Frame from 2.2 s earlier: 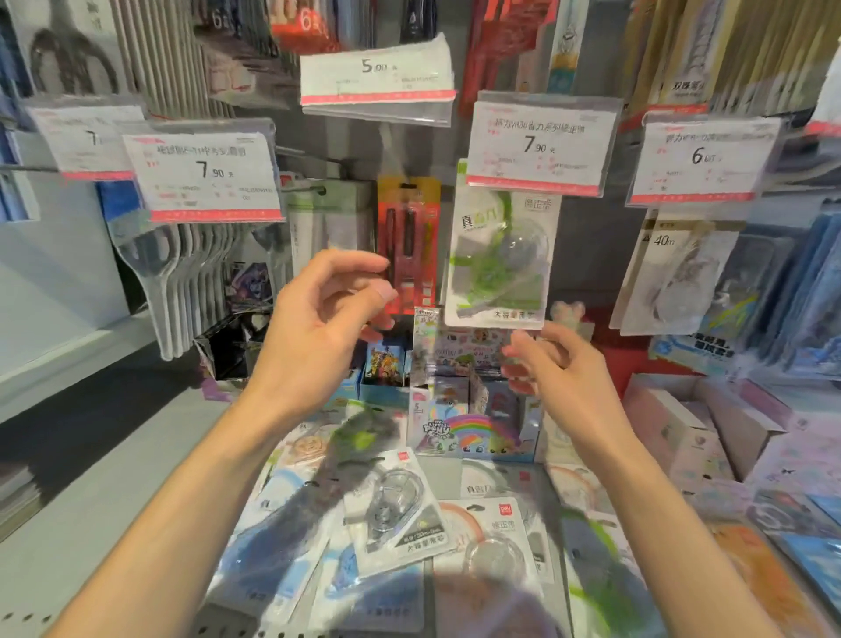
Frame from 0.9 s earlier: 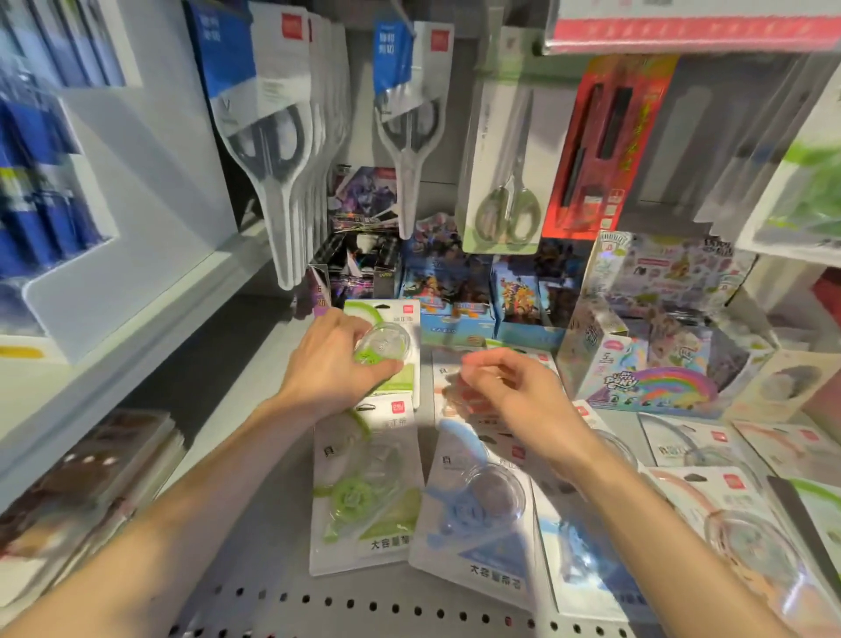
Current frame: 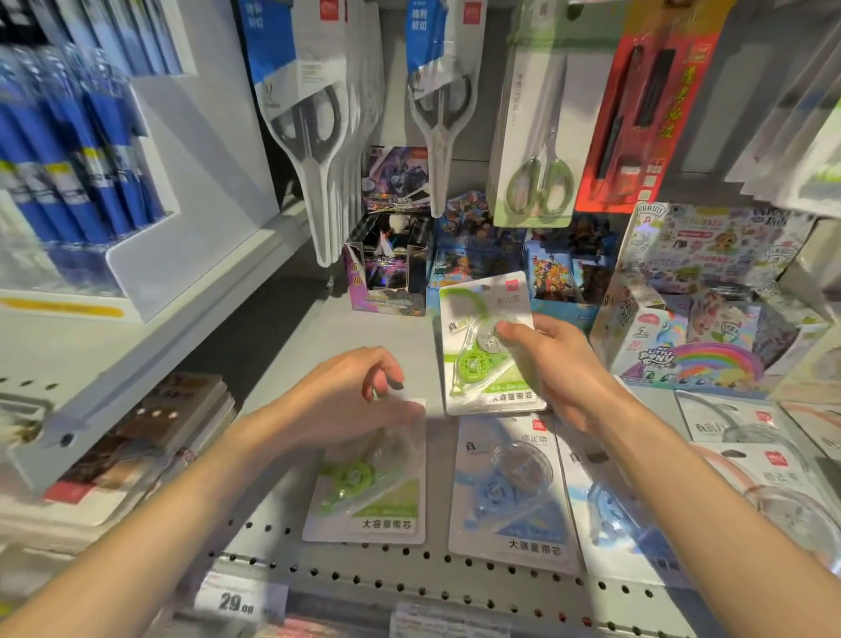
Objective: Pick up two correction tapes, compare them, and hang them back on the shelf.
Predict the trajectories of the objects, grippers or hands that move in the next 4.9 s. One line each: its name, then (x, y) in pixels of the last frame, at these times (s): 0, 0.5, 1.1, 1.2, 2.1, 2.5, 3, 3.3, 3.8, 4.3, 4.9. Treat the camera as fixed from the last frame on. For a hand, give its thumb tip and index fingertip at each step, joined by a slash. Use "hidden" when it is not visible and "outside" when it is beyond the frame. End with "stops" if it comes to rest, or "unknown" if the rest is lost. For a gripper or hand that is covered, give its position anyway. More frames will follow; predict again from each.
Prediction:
green correction tape pack: (490, 345) (496, 366) (544, 383) (571, 395) outside outside outside outside outside outside outside
green correction tape pack: (371, 476) (392, 425) (478, 370) (513, 365) (829, 289) outside outside outside outside outside outside
left hand: (426, 407)/(398, 381) (410, 442)/(389, 385) (493, 388)/(461, 337) (531, 388)/(494, 328) outside/(768, 249) outside outside outside outside outside outside
right hand: (495, 326)/(492, 324) (504, 344)/(496, 342) (529, 347)/(517, 340) (539, 350)/(528, 339) outside outside outside outside outside outside outside

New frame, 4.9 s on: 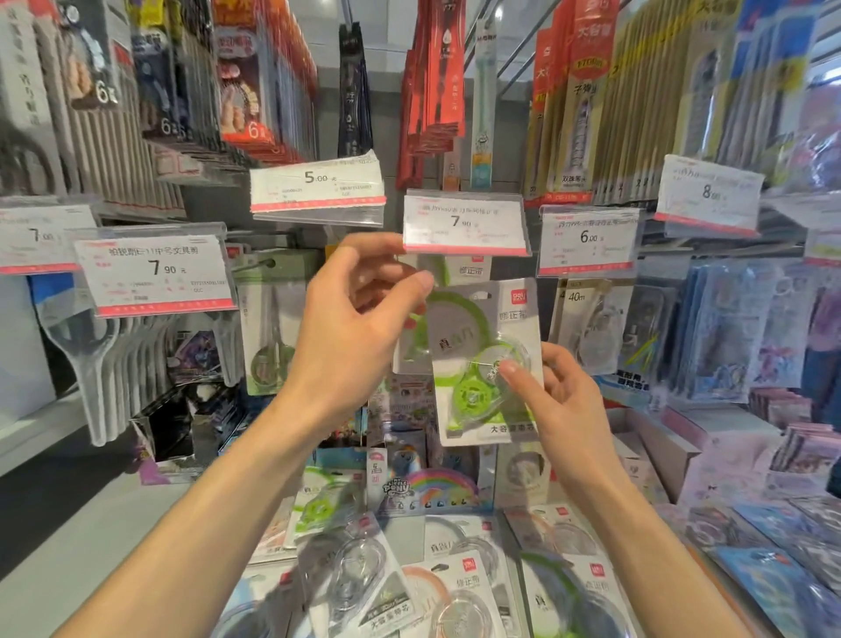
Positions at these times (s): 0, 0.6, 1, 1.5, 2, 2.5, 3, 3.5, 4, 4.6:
green correction tape pack: (486, 362) (463, 322) (441, 313) (445, 319) (451, 299) stops
grey correction tape pack: (352, 579) (352, 579) (352, 579) (352, 579) (352, 579) (352, 579) (346, 557) (384, 514) (401, 528) (361, 511)
green correction tape pack: (326, 502) (326, 502) (326, 502) (326, 502) (326, 502) (326, 502) (326, 502) (324, 510) (334, 508) (309, 487)
left hand: (425, 277)/(410, 249) (414, 270)/(407, 243) (415, 288)/(407, 258) (402, 295)/(401, 266) (303, 392)/(301, 376) (306, 536)/(282, 564) (309, 516)/(300, 523) (317, 486)/(309, 482) (338, 510)/(311, 502) (303, 500)/(286, 465)
right hand: (506, 360)/(510, 348) (479, 310)/(491, 295) (452, 307)/(464, 329) (465, 306)/(465, 329) (473, 435)/(468, 435) (385, 531)/(379, 535) (358, 520)/(376, 491) (382, 509)/(396, 496) (400, 520)/(412, 506) (350, 477)/(363, 471)

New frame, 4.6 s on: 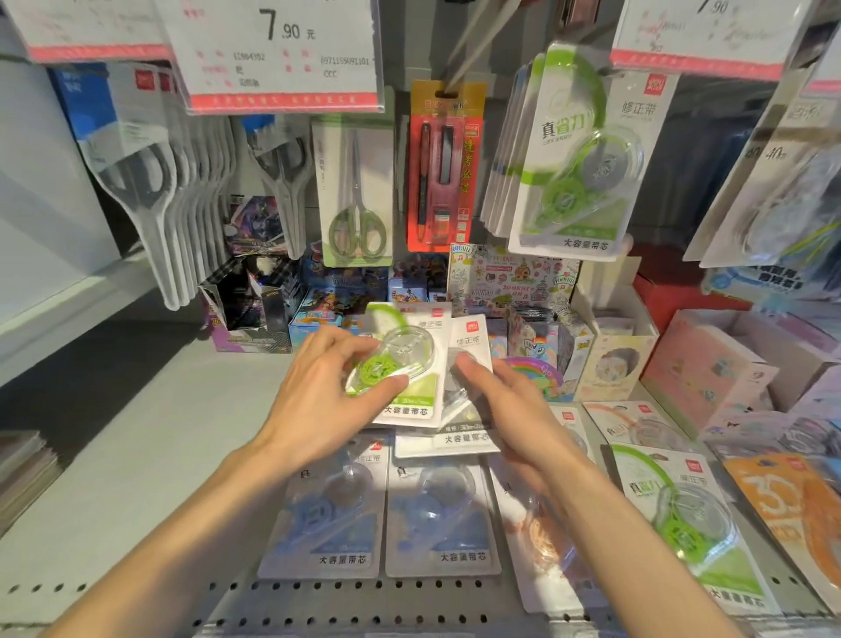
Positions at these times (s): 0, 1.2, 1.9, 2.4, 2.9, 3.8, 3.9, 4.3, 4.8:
grey correction tape pack: (460, 392) (767, 265) (754, 130) (667, 144) (607, 182) (607, 182) (607, 182) (607, 182) hidden
green correction tape pack: (401, 364) (527, 207) (578, 143) (551, 173) (544, 218) (639, 190) (637, 172) (618, 174) (579, 166)
7.90 correction tape price tag: (710, 29) (710, 29) outside (670, 25) (670, 25) (683, 4) outside outside (681, 17)
left hand: (405, 376)/(379, 341) (552, 210)/(520, 179) (604, 161)/(558, 84) (582, 190)/(534, 125) (563, 227)/(531, 187) (650, 78)/(651, 15) (662, 65)/outside (664, 41)/outside (639, 85)/(653, 34)
right hand: (453, 358)/(454, 353) (710, 268)/(692, 238) (661, 170)/(676, 137) (607, 156)/(605, 179) (663, 201)/(652, 193) (658, 224)/(670, 196) (660, 203)/(668, 174) (649, 186)/(663, 152) (591, 169)/(593, 179)

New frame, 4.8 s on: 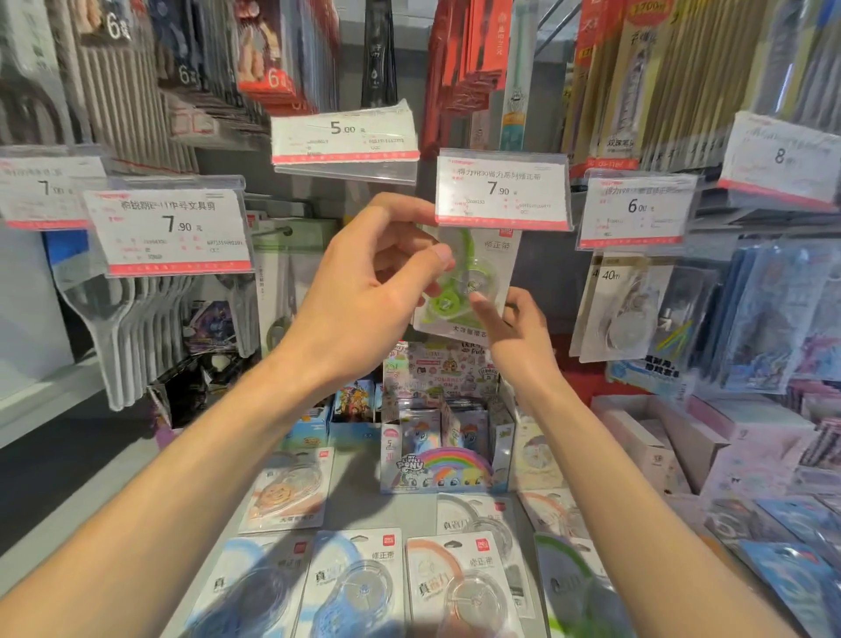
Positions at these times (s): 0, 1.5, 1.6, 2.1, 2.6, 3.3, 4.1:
orange correction tape pack: (288, 489) (287, 489) (290, 489) (286, 483) (338, 496) (346, 511) (438, 429)
blue correction tape pack: (250, 589) (250, 589) (250, 589) (250, 589) (230, 625) (265, 520) (388, 434)
left hand: (444, 249)/(446, 219) (308, 494)/(287, 469) (308, 489)/(286, 475) (300, 494)/(297, 451) (273, 596)/(266, 544) (281, 527)/(273, 481) (378, 428)/(376, 405)
right hand: (470, 287)/(483, 291) (362, 507)/(353, 512) (363, 509)/(354, 512) (327, 465)/(329, 470) (351, 479)/(358, 462) (355, 484)/(360, 471) (410, 436)/(420, 397)

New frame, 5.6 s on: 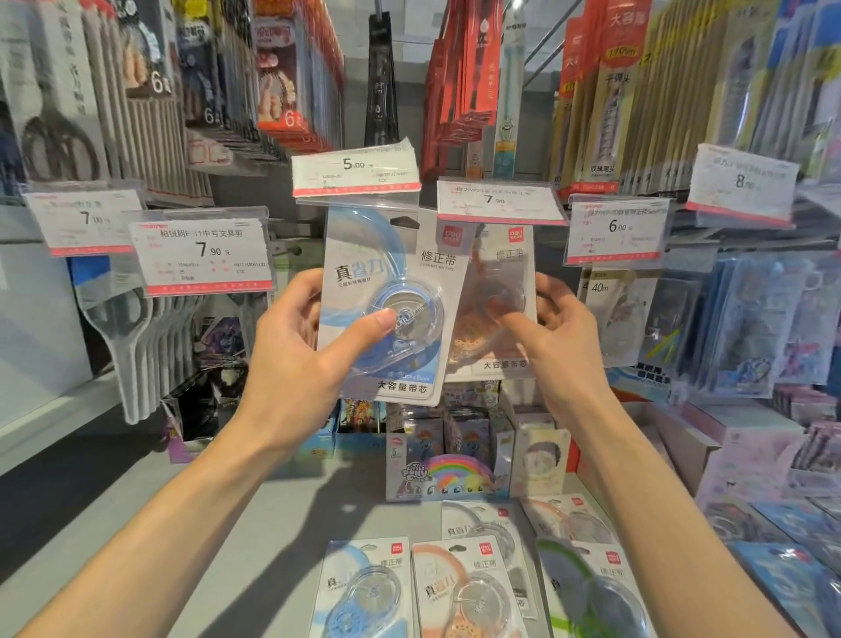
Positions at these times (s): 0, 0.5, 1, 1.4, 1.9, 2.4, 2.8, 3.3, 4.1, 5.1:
orange correction tape pack: (493, 305) (480, 304) (458, 317) (437, 329) (437, 329) hidden hidden hidden hidden hidden
blue correction tape pack: (392, 305) (390, 314) (445, 340) (511, 348) (493, 302) (473, 298) (463, 309) (461, 294) stops
blue correction tape pack: (363, 595) (363, 595) (363, 595) (363, 595) (363, 595) (363, 595) (363, 595) (363, 595) (342, 576) (381, 494)
7.90 correction tape price tag: (499, 201) (492, 219) (492, 219) (492, 219) (499, 198) (498, 212) (494, 221) stops
left hand: (388, 313)/(362, 268) (389, 327)/(367, 288) (444, 344)/(425, 318) (453, 284)/(443, 258) (439, 237)/(442, 220) (441, 265)/(438, 243) (430, 286)/(429, 260) (367, 457)/(367, 447) (366, 587)/(348, 539) (389, 500)/(377, 477)
right hand: (490, 305)/(515, 275) (468, 298)/(477, 298) (477, 339)/(475, 332) (526, 341)/(533, 333) (512, 297)/(526, 280) (479, 287)/(491, 287) (491, 306)/(501, 304) (505, 431)/(498, 433) (437, 526)/(430, 528) (494, 509)/(493, 511)

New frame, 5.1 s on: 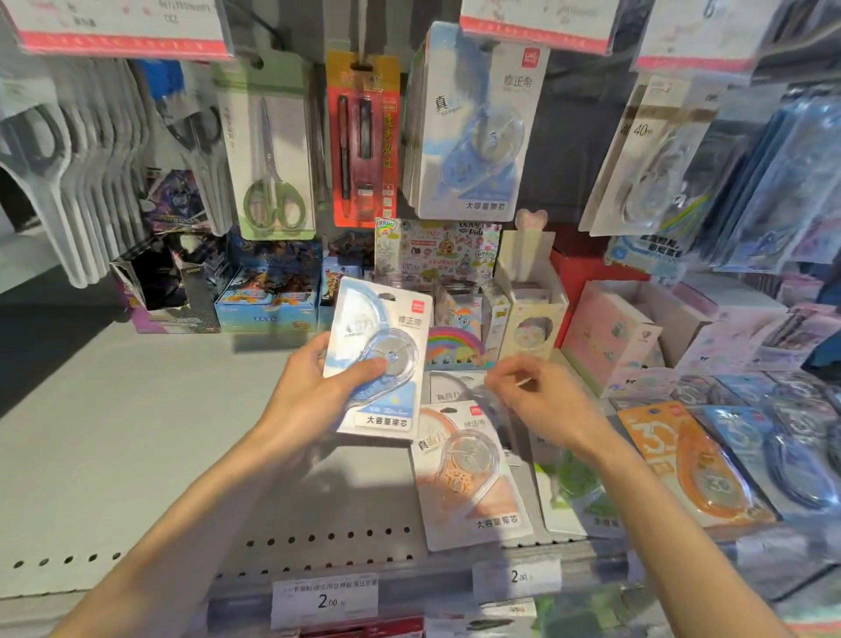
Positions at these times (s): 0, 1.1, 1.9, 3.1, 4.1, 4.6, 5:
blue correction tape pack: (376, 358) (332, 356) (330, 288) outside outside (496, 134) (567, 184)
orange correction tape pack: (467, 474) (419, 361) (436, 289) (557, 112) (505, 134) (493, 110) (481, 86)
7.90 correction tape price tag: (539, 18) (539, 18) (539, 18) outside outside stops
left hand: (383, 365)/(370, 343) (354, 362)/(342, 342) (346, 298)/(328, 277) (416, 108)/(385, 57) (403, 124)/(373, 81) (461, 185)/(439, 152) (472, 102)/(452, 63)
right hand: (488, 376)/(486, 377) (463, 317)/(464, 303) (453, 301)/(461, 289) (551, 138)/(570, 114) (502, 132)/(508, 123) (518, 162)/(508, 158) (570, 182)/(579, 165)

